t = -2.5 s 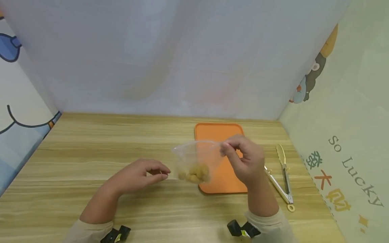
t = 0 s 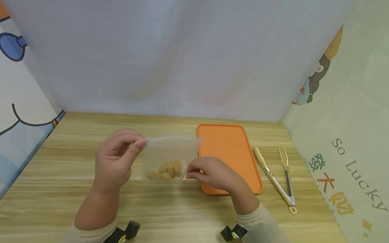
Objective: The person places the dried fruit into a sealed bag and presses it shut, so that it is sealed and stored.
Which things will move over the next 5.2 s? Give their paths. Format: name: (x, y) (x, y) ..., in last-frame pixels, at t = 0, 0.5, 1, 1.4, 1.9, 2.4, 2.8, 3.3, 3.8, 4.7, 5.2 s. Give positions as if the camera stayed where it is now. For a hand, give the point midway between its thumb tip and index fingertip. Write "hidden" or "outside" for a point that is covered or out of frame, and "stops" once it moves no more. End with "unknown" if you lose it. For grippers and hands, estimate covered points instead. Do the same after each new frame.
clear zip bag of dried fruit: (168, 159) (165, 157) (162, 147) (166, 149) (167, 161) (170, 165) (183, 164) (182, 170) (181, 171) stops
left hand: (145, 142) (137, 138) (123, 131) (135, 134) (153, 144) (159, 146) (163, 152) (162, 157) (160, 160) (164, 161) (167, 162)
right hand: (185, 174) (186, 174) (191, 167) (190, 166) (197, 153) (200, 154) (204, 151) (202, 153) (200, 157) (197, 158) (198, 160)

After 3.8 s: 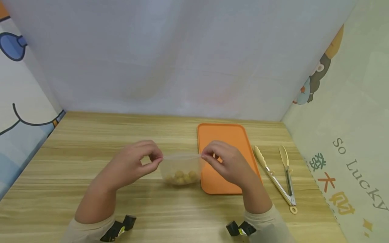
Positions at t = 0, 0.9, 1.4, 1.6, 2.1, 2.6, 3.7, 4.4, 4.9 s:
left hand: (160, 159) (164, 161) (167, 162) (169, 162) (169, 163) (174, 164) (179, 166) (181, 166) (177, 165)
right hand: (200, 156) (197, 158) (198, 159) (195, 160) (195, 161) (192, 163) (189, 164) (187, 164) (190, 164)

